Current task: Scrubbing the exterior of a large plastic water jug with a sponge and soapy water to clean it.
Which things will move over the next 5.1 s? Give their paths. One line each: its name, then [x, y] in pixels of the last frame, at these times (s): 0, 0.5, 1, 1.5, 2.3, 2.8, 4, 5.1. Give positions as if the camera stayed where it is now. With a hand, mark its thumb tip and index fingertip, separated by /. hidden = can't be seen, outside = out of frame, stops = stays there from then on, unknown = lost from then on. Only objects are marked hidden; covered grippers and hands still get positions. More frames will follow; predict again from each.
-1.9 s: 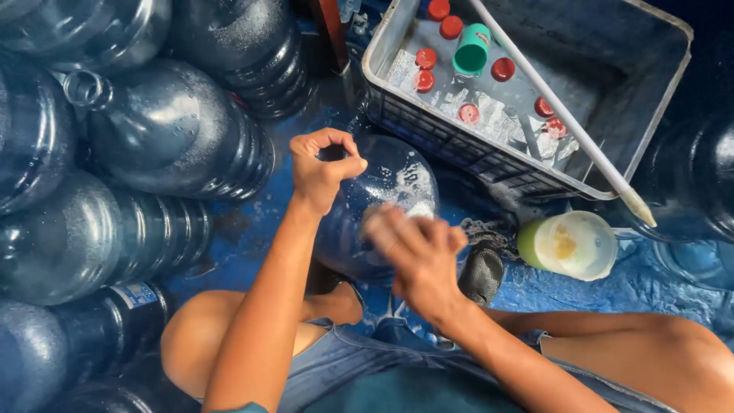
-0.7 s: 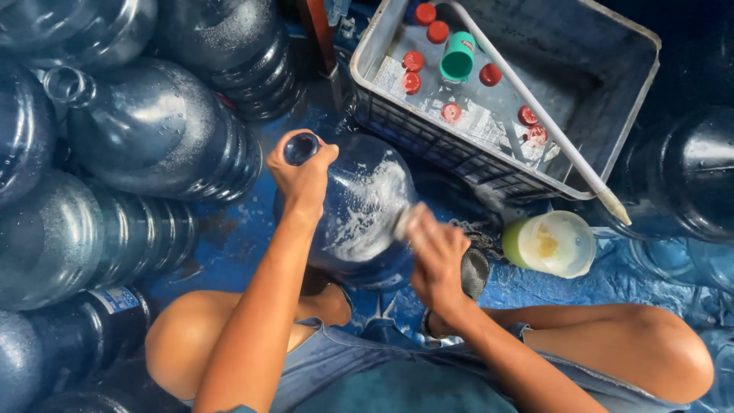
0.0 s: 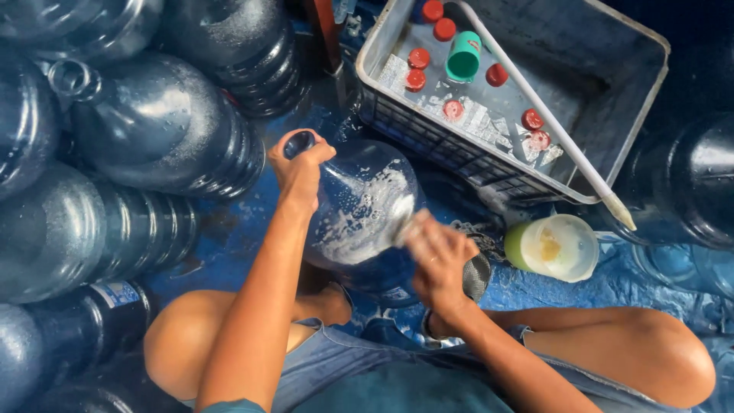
large blue plastic water jug: [360, 218] [366, 214] [370, 214] [367, 214] [365, 229] [363, 228] [363, 229] [379, 226]
small soapy sponge: [405, 229] [404, 199] [356, 254] [383, 253] [381, 225] [416, 220] [377, 242] [433, 195]
left hand: [336, 148]/[321, 141] [342, 143]/[326, 135] [337, 142]/[322, 135] [336, 144]/[321, 137] [352, 175]/[345, 166] [343, 167]/[333, 156] [347, 177]/[341, 164] [366, 177]/[358, 164]
right hand: [424, 254]/[401, 228] [422, 232]/[400, 196] [379, 280]/[346, 267] [405, 267]/[378, 256] [414, 252]/[383, 223] [424, 248]/[412, 219] [412, 262]/[371, 242] [452, 227]/[431, 196]

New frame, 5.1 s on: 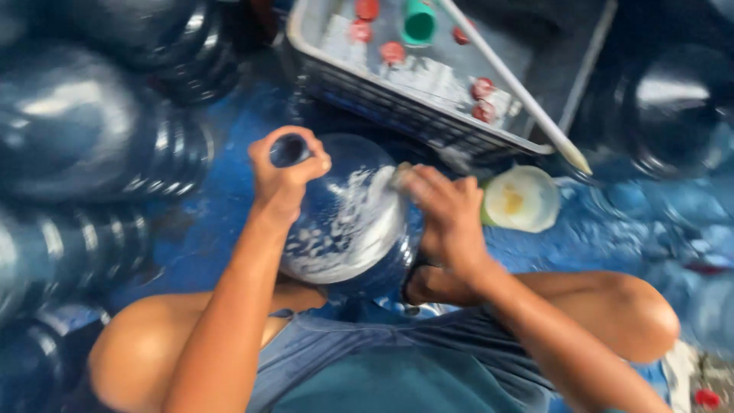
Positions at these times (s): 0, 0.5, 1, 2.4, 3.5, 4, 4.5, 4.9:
large blue plastic water jug: [347, 216] [365, 207] [353, 210] [352, 228] [373, 221] [350, 224] [345, 219] [345, 225]
small soapy sponge: [403, 178] [528, 214] [431, 201] [386, 183] [342, 176] [379, 177] [352, 203] [355, 224]
left hand: [328, 166]/[319, 152] [310, 151]/[285, 121] [302, 155]/[284, 143] [323, 172]/[313, 156] [339, 145]/[324, 144] [333, 168]/[312, 142] [302, 154]/[277, 148] [307, 155]/[290, 142]
right hand: [425, 209]/[400, 179] [523, 214]/[519, 209] [448, 224]/[438, 188] [416, 211]/[382, 176] [329, 206]/[336, 166] [396, 233]/[375, 174] [386, 237]/[344, 204] [385, 246]/[349, 225]

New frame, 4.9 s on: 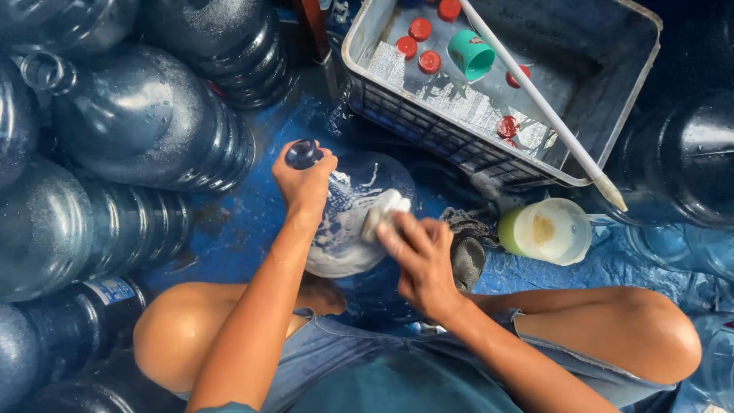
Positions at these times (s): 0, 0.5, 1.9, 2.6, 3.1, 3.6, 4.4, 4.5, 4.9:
small soapy sponge: [378, 225] [407, 211] [363, 223] [391, 188] [383, 186] [414, 194] [392, 220] [369, 259] [384, 253]
left hand: [334, 157]/[319, 143] [319, 156]/[305, 149] [351, 174]/[344, 165] [356, 177]/[348, 168] [346, 163]/[326, 152] [339, 163]/[323, 152] [326, 158]/[308, 151] [327, 158]/[309, 151] [342, 165]/[331, 160]
right hand: [405, 249]/[373, 226] [420, 240]/[406, 213] [403, 251]/[355, 214] [417, 211]/[384, 168] [398, 232]/[366, 190] [428, 231]/[417, 193] [406, 250]/[391, 219] [390, 280]/[367, 260] [409, 275]/[382, 252]

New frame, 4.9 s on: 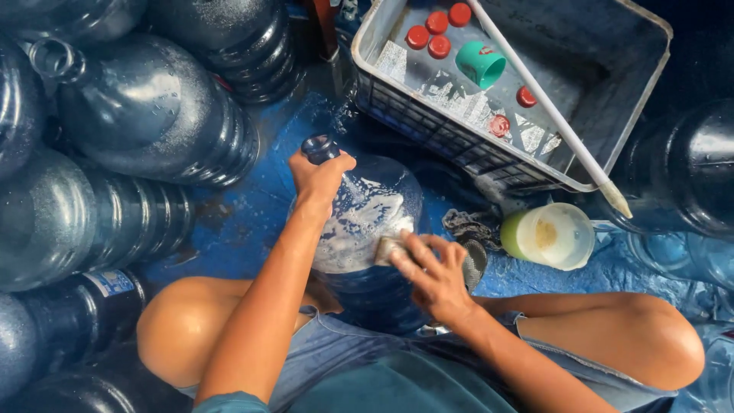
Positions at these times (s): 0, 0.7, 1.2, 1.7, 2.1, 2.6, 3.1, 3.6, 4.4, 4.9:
large blue plastic water jug: [367, 232] [374, 230] [371, 227] [366, 228] [371, 233] [378, 228] [383, 228] [387, 228] [367, 226] [363, 232]
small soapy sponge: [390, 250] [377, 223] [411, 190] [402, 231] [421, 205] [381, 219] [414, 189] [400, 174] [418, 199] [387, 197]
left hand: [350, 161]/[339, 156] [361, 167]/[355, 158] [349, 162]/[341, 155] [343, 165]/[334, 155] [353, 172]/[343, 157] [371, 184]/[361, 161] [374, 176]/[362, 153] [394, 164]/[379, 139] [347, 158]/[326, 146] [348, 161]/[333, 146]
right hand: [414, 273]/[388, 250] [405, 241]/[376, 217] [420, 219]/[410, 187] [412, 249]/[402, 229] [439, 230]/[424, 205] [417, 246]/[377, 215] [441, 222]/[421, 185] [389, 214]/[383, 176] [436, 231]/[420, 198] [419, 228]/[385, 193]

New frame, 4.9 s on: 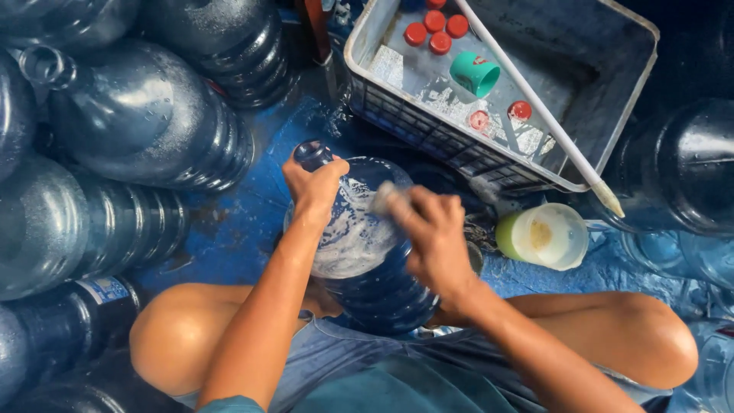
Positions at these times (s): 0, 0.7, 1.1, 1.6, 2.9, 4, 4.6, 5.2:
small soapy sponge: [384, 198] [394, 206] [381, 215] [361, 223] [396, 223] [379, 236] [365, 256] [416, 203]
left hand: [345, 163]/[329, 148] [335, 161]/[319, 150] [351, 167]/[342, 161] [358, 176]/[354, 167] [341, 160]/[326, 149] [334, 164]/[321, 148] [337, 159]/[309, 142] [353, 171]/[346, 160]
right hand: [417, 229]/[382, 194] [410, 238]/[395, 205] [413, 245]/[378, 214] [409, 246]/[356, 214] [423, 248]/[402, 217] [410, 263]/[381, 229] [387, 279]/[365, 257] [429, 244]/[415, 212]

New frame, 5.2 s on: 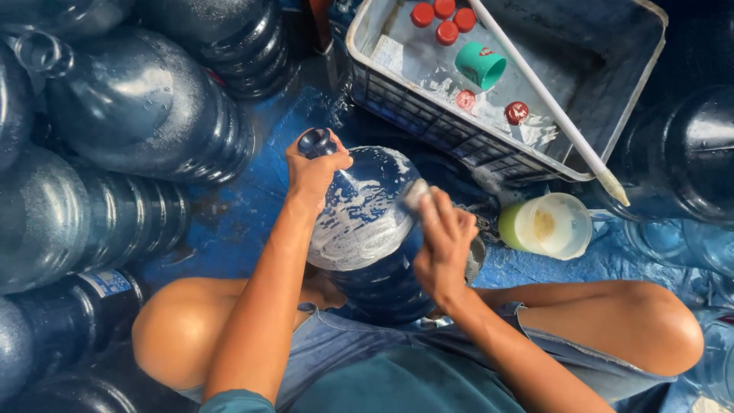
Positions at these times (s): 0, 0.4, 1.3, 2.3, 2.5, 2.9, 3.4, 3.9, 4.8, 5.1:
small soapy sponge: [414, 196] [390, 202] [422, 209] [384, 198] [353, 222] [363, 208] [400, 171] [357, 176] [370, 230] [408, 192]
left hand: [350, 165]/[343, 154] [359, 170]/[352, 156] [344, 162]/[334, 150] [354, 175]/[345, 155] [356, 172]/[350, 155] [353, 175]/[348, 160] [356, 171]/[352, 160] [352, 136]/[349, 145] [331, 156]/[313, 145] [340, 158]/[332, 145]
right hand: [428, 237]/[413, 205] [409, 223]/[386, 192] [418, 228]/[419, 210] [409, 224]/[379, 196] [382, 242]/[346, 218] [391, 229]/[360, 202] [428, 205]/[400, 167] [390, 203]/[353, 170] [395, 256]/[369, 228] [417, 220]/[406, 189]

